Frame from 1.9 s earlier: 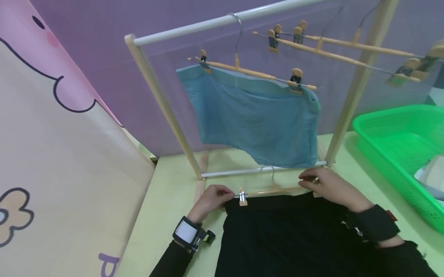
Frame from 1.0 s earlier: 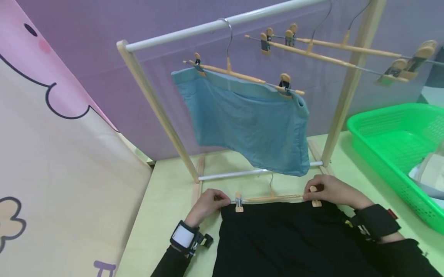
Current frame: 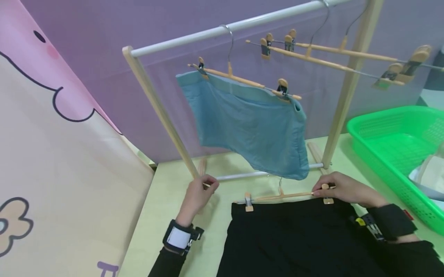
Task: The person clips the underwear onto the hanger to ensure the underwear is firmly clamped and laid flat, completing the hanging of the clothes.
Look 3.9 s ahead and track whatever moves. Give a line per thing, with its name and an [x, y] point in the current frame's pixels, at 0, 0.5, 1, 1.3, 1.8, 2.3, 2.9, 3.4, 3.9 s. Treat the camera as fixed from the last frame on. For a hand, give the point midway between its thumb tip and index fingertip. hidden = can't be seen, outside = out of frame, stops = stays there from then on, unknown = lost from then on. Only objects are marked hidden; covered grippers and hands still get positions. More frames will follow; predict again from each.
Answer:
black underwear: [295, 240] [298, 236] [303, 231] [314, 231] [330, 227] [346, 218] [356, 203] [369, 184] [363, 166]
wooden clip hanger: [282, 195] [286, 192] [292, 187] [299, 185] [316, 179] [330, 168] [344, 156] [347, 138] [347, 119]
left hand: [219, 183] [180, 150] [187, 149] [190, 151] stops
right hand: [314, 194] [319, 191] [327, 186] [334, 184] [355, 179] [378, 174] [402, 162] [415, 149] [414, 132]

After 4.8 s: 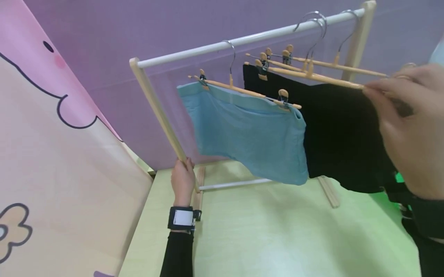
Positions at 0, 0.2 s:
black underwear: [336, 129] [329, 120]
wooden clip hanger: [309, 75] [301, 64]
right hand: [372, 84] [363, 69]

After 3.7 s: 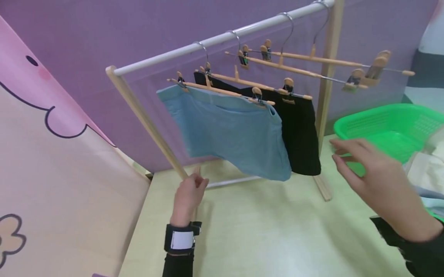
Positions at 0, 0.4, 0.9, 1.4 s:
left hand: [207, 181] [233, 172] [275, 165] unknown
right hand: [334, 153] [356, 158] [382, 154] unknown

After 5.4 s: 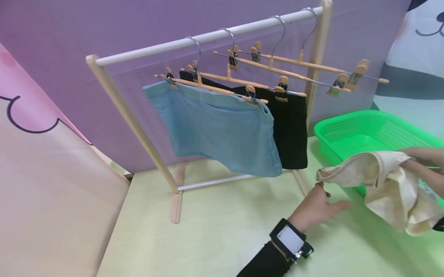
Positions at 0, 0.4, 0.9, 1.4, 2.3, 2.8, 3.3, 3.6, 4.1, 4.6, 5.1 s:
cream underwear: [389, 181] [377, 195] [366, 194] [348, 188] [297, 216] [281, 202] [288, 226] [267, 235] [264, 238] [259, 231] [261, 232]
left hand: [338, 190] [327, 193] [323, 187] [301, 179] [272, 186] [232, 187] [201, 200] [214, 195] [234, 236] unknown

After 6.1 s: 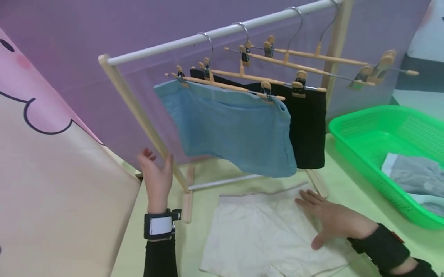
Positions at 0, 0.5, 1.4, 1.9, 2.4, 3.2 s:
left hand: [161, 151] [177, 158] stops
right hand: [304, 222] [303, 222] [324, 191] [354, 129] [359, 92] unknown

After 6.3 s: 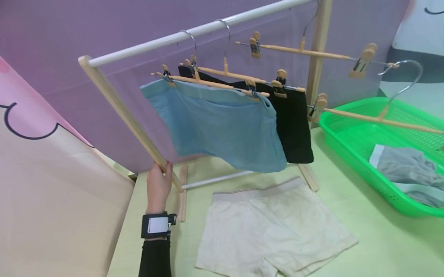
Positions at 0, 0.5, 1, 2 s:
wooden clip hanger: hidden hidden [327, 179] [283, 193]
left hand: [170, 164] [181, 187] [252, 172] [258, 150]

